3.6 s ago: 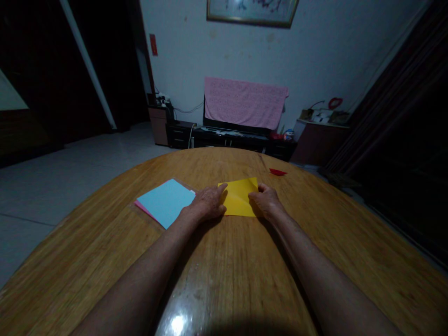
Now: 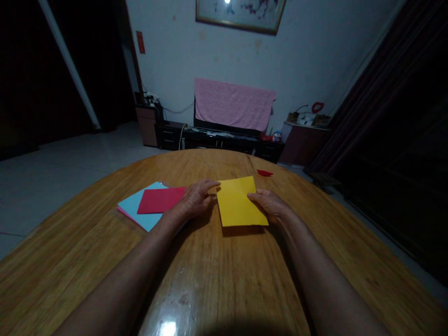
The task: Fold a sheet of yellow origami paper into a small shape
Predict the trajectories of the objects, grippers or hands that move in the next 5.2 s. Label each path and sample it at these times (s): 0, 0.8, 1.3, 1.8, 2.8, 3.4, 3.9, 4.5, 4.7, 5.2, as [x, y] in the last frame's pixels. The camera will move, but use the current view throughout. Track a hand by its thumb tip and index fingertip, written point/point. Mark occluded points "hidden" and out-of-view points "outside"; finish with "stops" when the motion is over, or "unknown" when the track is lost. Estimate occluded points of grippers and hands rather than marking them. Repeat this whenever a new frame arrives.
yellow origami sheet: [240, 202] [241, 213] [240, 221] [241, 216] [232, 220] [226, 218] [233, 218] [222, 209] stops
left hand: [211, 196]/[222, 185] [220, 213]/[226, 215] [217, 222]/[227, 223] unknown
right hand: [247, 198]/[243, 196] [253, 204]/[249, 203] [250, 201]/[246, 203] [248, 204]/[244, 200] [244, 200]/[241, 196] [238, 199]/[235, 194] [242, 201]/[238, 197] [247, 217]/[233, 201] [242, 220]/[229, 204] [249, 217]/[235, 203]

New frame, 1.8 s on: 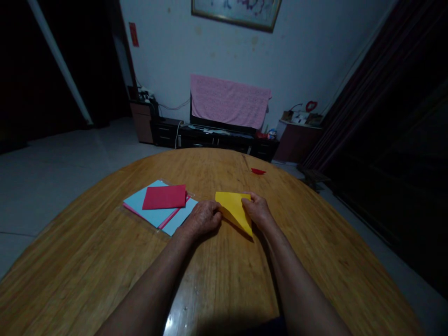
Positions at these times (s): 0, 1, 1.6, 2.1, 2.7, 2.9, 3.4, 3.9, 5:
yellow origami sheet: [236, 210] [228, 214] [223, 212] [228, 212] [219, 204] [218, 203] [220, 202] [218, 204] [216, 208]
right hand: [242, 200]/[239, 196] [238, 196]/[236, 193] [233, 195]/[231, 191] [236, 197]/[233, 194] [241, 211]/[229, 197] [237, 214]/[225, 200] [243, 211]/[231, 199] [229, 208]/[225, 208] [229, 206]/[231, 208]

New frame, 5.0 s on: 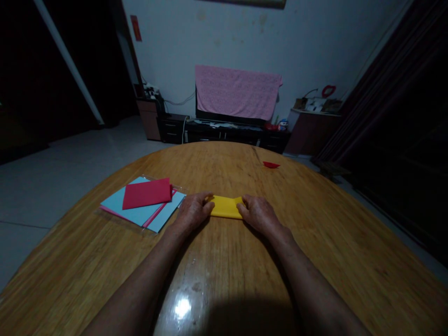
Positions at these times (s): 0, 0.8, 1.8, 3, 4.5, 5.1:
yellow origami sheet: [226, 206] [227, 206] [226, 206] [227, 207] [228, 195] [228, 194]
left hand: [212, 202]/[212, 192] [213, 205]/[215, 207] [214, 208]/[214, 205] [216, 203]/[213, 199] [215, 185]/[215, 189] [217, 186]/[216, 188]
right hand: [241, 204]/[242, 207] [242, 205]/[243, 206] [239, 205]/[239, 200] [236, 207]/[236, 200] [240, 188]/[235, 188] [241, 188]/[236, 189]

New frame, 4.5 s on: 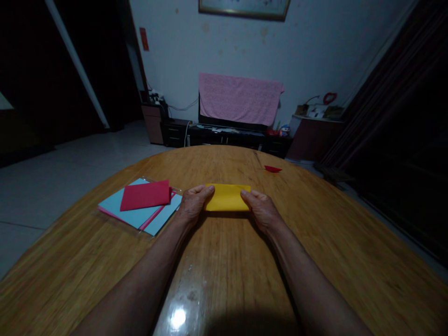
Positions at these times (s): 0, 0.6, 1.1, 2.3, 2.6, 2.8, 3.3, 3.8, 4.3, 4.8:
yellow origami sheet: [228, 198] [227, 197] [235, 194] stops
left hand: [215, 188]/[215, 192] [217, 189]/[216, 191] [226, 185]/[224, 188] [224, 182]/[223, 187] [222, 180]/[219, 189] [222, 180]/[220, 186] [223, 180]/[219, 188] [223, 181]/[220, 188] [223, 180]/[220, 188] [222, 181]/[217, 191]
right hand: [240, 192]/[235, 191] [241, 191]/[236, 192] [248, 188]/[243, 187] [252, 184]/[245, 184] [252, 183]/[246, 183] [252, 182]/[246, 183] [253, 182]/[246, 182] [253, 182]/[247, 183] [253, 182]/[247, 182] [253, 183]/[246, 186]

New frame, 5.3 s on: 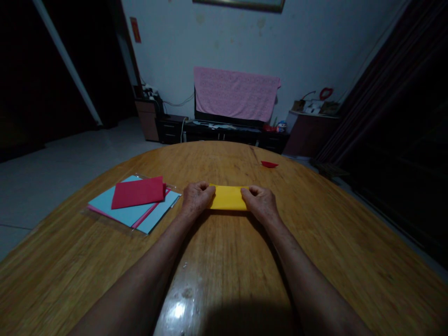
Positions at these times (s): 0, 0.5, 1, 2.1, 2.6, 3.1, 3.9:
yellow origami sheet: [228, 198] [228, 205] [229, 206] [228, 206] [228, 206] stops
left hand: [213, 189]/[213, 195] [212, 196]/[212, 200] [213, 196]/[214, 200] [213, 196]/[212, 200] [213, 196]/[213, 199] [214, 196]/[213, 196] [218, 198]/[218, 201]
right hand: [244, 189]/[241, 196] [242, 198]/[241, 202] [242, 198]/[243, 202] [242, 199]/[243, 203] [240, 200]/[238, 193] [238, 203]/[233, 202] [235, 204]/[229, 201]

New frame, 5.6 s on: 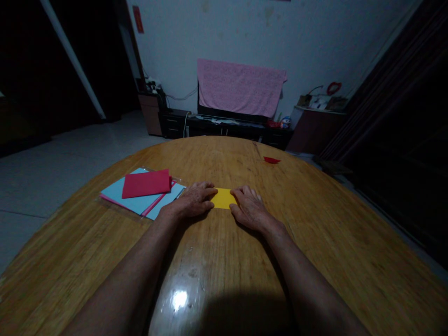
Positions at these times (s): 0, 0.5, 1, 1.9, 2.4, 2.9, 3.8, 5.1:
yellow origami sheet: [223, 198] [224, 198] [224, 197] [229, 199] [230, 199] [229, 199] [224, 175] [235, 177]
right hand: [232, 205]/[231, 193] [232, 205]/[231, 193] [224, 205]/[231, 192] [242, 206]/[238, 195] [252, 206]/[243, 194] [241, 195]/[241, 189] [243, 177]/[240, 178] [243, 190]/[233, 177]

